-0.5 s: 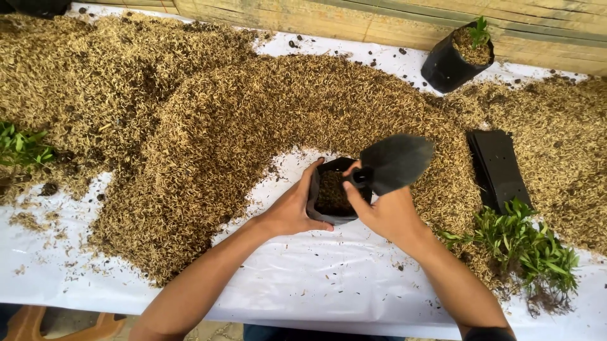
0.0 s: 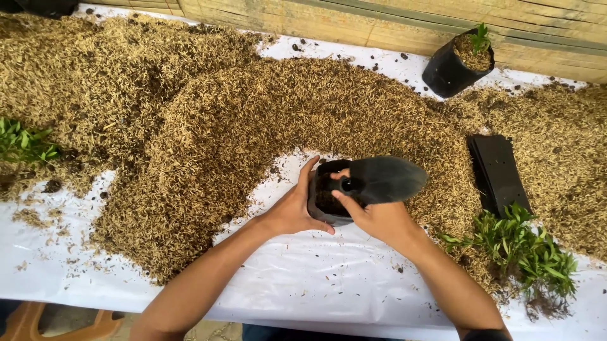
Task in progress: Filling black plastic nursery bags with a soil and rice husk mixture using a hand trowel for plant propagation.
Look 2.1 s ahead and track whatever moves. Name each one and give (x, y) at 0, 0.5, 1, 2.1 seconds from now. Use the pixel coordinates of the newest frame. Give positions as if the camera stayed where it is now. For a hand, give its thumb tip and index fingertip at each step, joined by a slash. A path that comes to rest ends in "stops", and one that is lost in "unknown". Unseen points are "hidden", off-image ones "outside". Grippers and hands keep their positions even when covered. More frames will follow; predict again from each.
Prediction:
black hand trowel: (377, 180) (379, 175) (372, 151) (384, 139)
open black nursery bag with soil: (333, 193) (334, 194) (335, 174) (336, 166)
left hand: (337, 237)/(319, 158) (341, 239)/(323, 159) (343, 216)/(327, 140) (337, 203)/(331, 140)
right hand: (337, 188)/(334, 180) (344, 191)/(341, 184) (343, 169)/(341, 162) (347, 158)/(346, 151)

